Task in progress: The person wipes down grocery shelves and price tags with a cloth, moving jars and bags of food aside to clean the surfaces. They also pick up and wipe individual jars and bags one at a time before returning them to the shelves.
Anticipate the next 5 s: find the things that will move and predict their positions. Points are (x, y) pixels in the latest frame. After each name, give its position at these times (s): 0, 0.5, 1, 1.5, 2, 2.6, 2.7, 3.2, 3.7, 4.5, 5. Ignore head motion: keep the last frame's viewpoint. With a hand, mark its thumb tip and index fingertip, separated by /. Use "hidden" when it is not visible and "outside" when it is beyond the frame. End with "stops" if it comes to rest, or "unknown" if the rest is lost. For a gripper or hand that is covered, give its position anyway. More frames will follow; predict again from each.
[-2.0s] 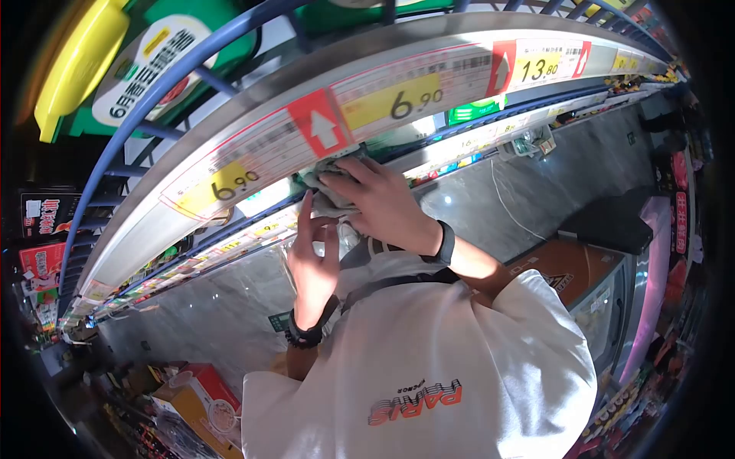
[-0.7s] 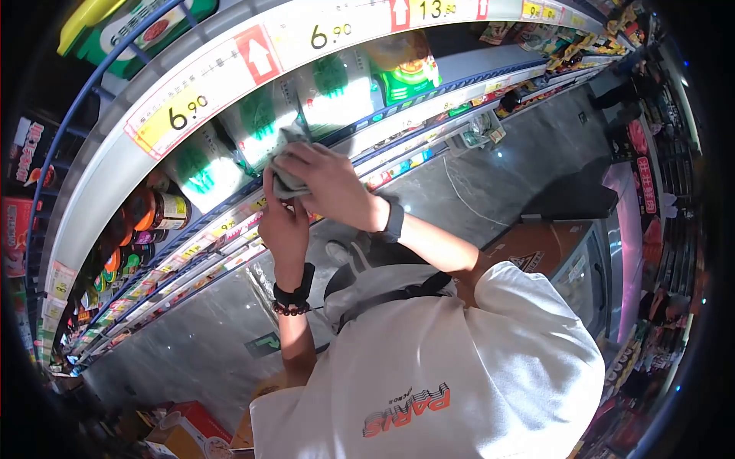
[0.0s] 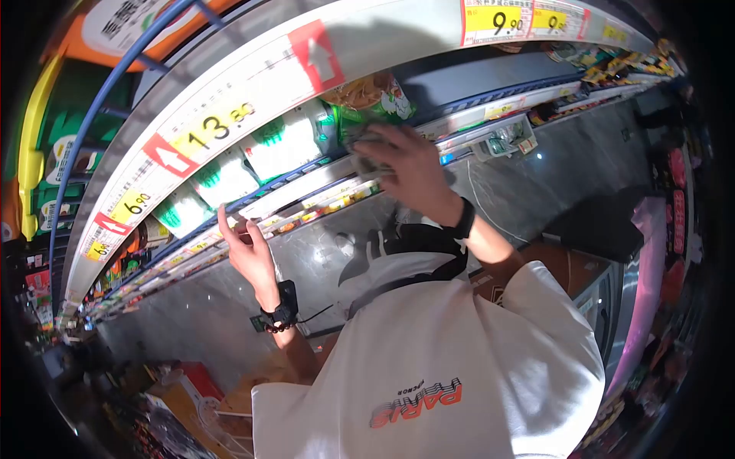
grey cleaning cloth: (367, 155) (344, 152) (454, 119) (430, 124) (442, 115) (555, 89) (557, 88) (520, 116) (527, 99) (592, 83) (569, 86)
left hand: (250, 224)/(221, 208) (326, 189)/(304, 159) (346, 176)/(321, 151) (375, 177)/(359, 144) (452, 146)/(436, 114) (553, 108)/(551, 78) (553, 105)/(552, 77) (517, 135)/(502, 92) (525, 123)/(517, 90) (589, 98)/(584, 72) (570, 109)/(559, 82)
right hand: (390, 172)/(359, 147) (359, 181)/(338, 155) (463, 128)/(449, 99) (442, 141)/(427, 108) (449, 144)/(438, 109) (561, 98)/(554, 73) (562, 97)/(556, 70) (530, 121)/(525, 84) (538, 116)/(531, 83) (595, 92)/(594, 71) (579, 102)/(575, 76)

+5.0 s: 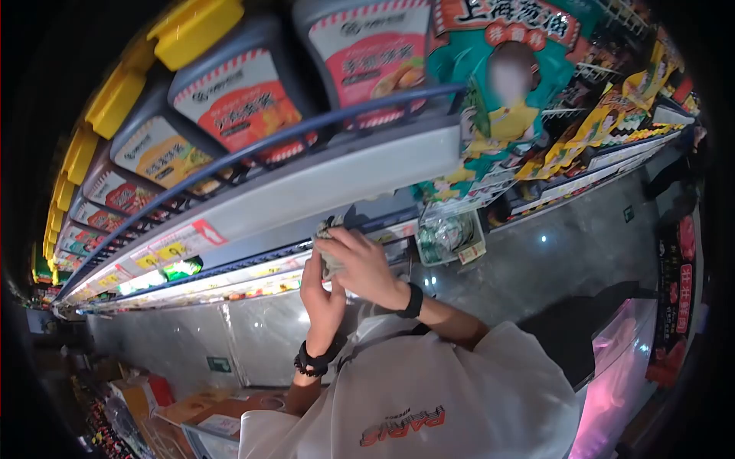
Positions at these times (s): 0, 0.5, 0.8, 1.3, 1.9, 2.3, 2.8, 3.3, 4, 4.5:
grey cleaning cloth: (331, 250) (408, 234) (407, 246) (394, 304) (352, 360) (361, 365) (401, 285) (406, 258) (376, 257) (394, 247)
left hand: (335, 276)/(319, 246) (403, 254)/(394, 217) (402, 268)/(392, 229) (405, 328)/(376, 276) (357, 379)/(339, 343) (367, 378)/(350, 353) (402, 289)/(389, 268) (407, 266)/(398, 251) (379, 263)/(371, 251) (392, 254)/(392, 248)
right hand: (342, 270)/(321, 242) (419, 246)/(406, 214) (418, 255)/(404, 224) (400, 303)/(389, 274) (361, 382)/(361, 339) (359, 369)/(367, 343) (401, 279)/(408, 262) (408, 258)/(414, 245) (381, 258)/(383, 248) (398, 248)/(404, 241)

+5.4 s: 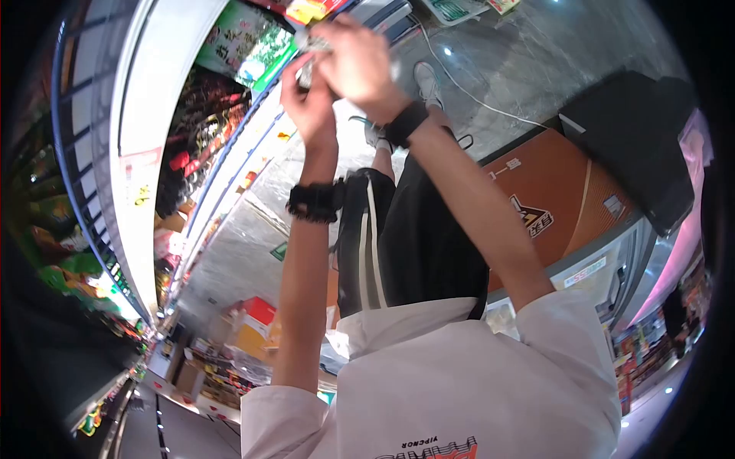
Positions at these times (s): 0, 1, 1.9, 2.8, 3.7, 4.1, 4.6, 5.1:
grey cleaning cloth: (308, 55) (330, 56) (255, 119) (264, 138) (277, 81) (289, 73) (260, 114) (241, 144)
left hand: (318, 65)/(311, 54) (330, 71)/(317, 48) (270, 129)/(260, 119) (272, 144)/(267, 135) (288, 110)/(274, 98) (295, 95)/(279, 83) (270, 132)/(256, 117) (253, 163)/(236, 148)
right hand: (322, 55)/(313, 35) (317, 34)/(326, 14) (260, 116)/(255, 100) (265, 139)/(263, 124) (286, 97)/(290, 82) (295, 83)/(302, 49) (271, 114)/(266, 93) (252, 146)/(241, 128)

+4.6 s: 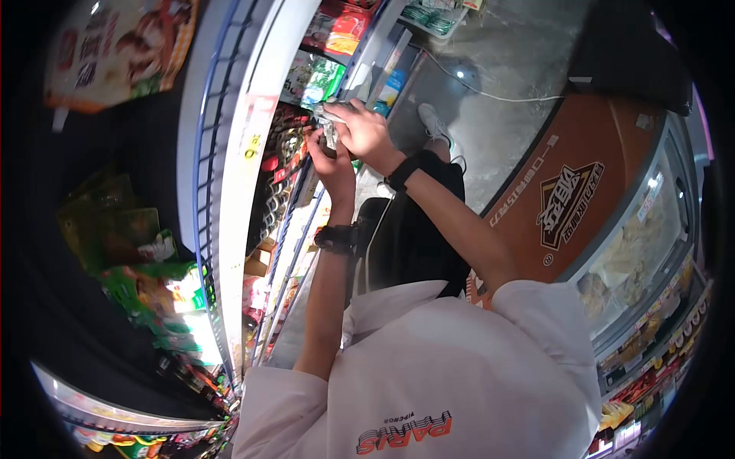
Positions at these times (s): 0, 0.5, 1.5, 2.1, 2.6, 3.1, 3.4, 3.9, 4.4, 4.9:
grey cleaning cloth: (327, 126) (317, 153) (307, 187) (310, 182) (286, 242) (298, 220) (306, 193) (284, 254) (282, 261) (292, 241)
left hand: (340, 140)/(324, 132) (330, 168)/(313, 160) (320, 192)/(310, 186) (324, 187)/(316, 181) (296, 247)/(290, 239) (309, 220)/(302, 212) (317, 196)/(312, 186) (294, 255)/(290, 245) (294, 263)/(289, 254) (304, 240)/(299, 231)
right hand: (337, 123)/(329, 108) (328, 151)/(315, 137) (310, 185)/(297, 175) (314, 179)/(297, 171) (288, 242)/(276, 238) (301, 225)/(280, 218) (307, 195)/(287, 190) (285, 256)/(270, 251) (283, 269)/(269, 263) (290, 244)/(275, 240)

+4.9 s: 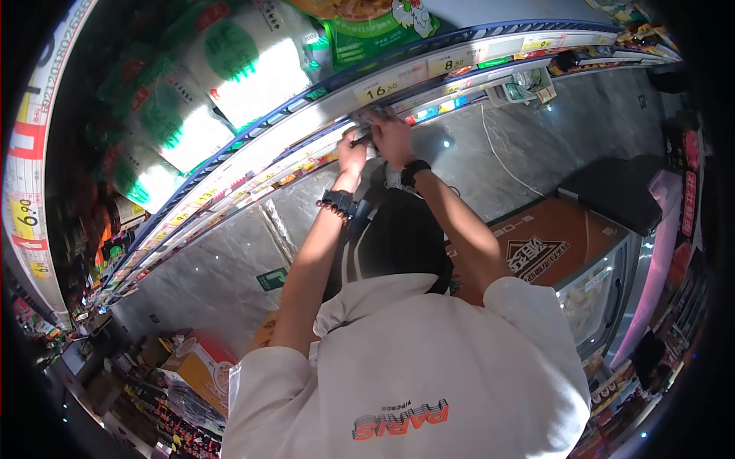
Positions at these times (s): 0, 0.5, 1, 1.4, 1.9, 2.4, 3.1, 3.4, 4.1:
grey cleaning cloth: (363, 129) (321, 147) (280, 167) (324, 148) (292, 164) (200, 275) (185, 288) (191, 248) (194, 230)
left hand: (366, 139)/(361, 130) (322, 158)/(322, 146) (285, 183)/(283, 171) (332, 158)/(329, 149) (297, 174)/(296, 164) (206, 278)/(206, 270) (193, 293)/(191, 284) (201, 261)/(199, 248) (199, 230)/(199, 219)
right hand: (375, 125)/(365, 110) (327, 148)/(324, 132) (282, 175)/(271, 161) (336, 150)/(324, 133) (294, 165)/(287, 149) (197, 272)/(190, 267) (184, 288)/(176, 280) (190, 253)/(186, 238) (188, 228)/(187, 219)

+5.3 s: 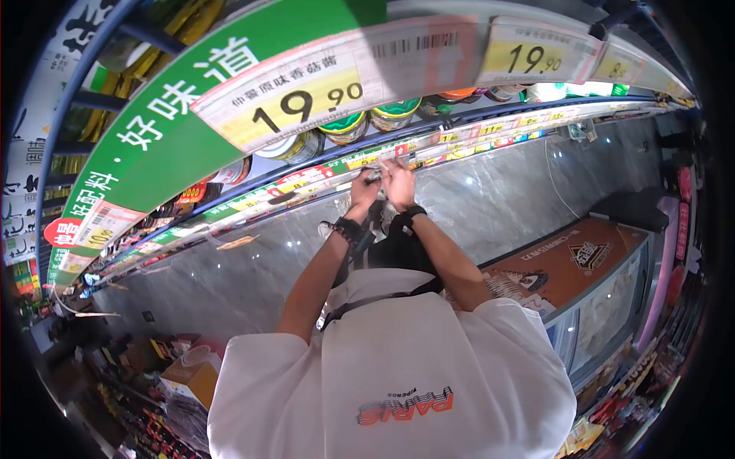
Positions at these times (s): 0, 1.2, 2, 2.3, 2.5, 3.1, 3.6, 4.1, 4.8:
grey cleaning cloth: (379, 174) (284, 203) (317, 188) (290, 202) (264, 202) (237, 220) (274, 208) (246, 226) (189, 242)
left hand: (380, 180)/(374, 170) (288, 214)/(284, 202) (321, 202)/(321, 191) (284, 220)/(283, 208) (271, 213)/(273, 206) (241, 230)/(242, 221) (271, 219)/(270, 213) (248, 231)/(247, 217) (191, 254)/(190, 245)
right hand: (385, 167)/(385, 160) (284, 204)/(285, 192) (323, 189)/(320, 177) (296, 200)/(298, 188) (268, 212)/(273, 199) (235, 222)/(237, 215) (264, 217)/(261, 206) (245, 220)/(245, 210) (188, 246)/(188, 234)

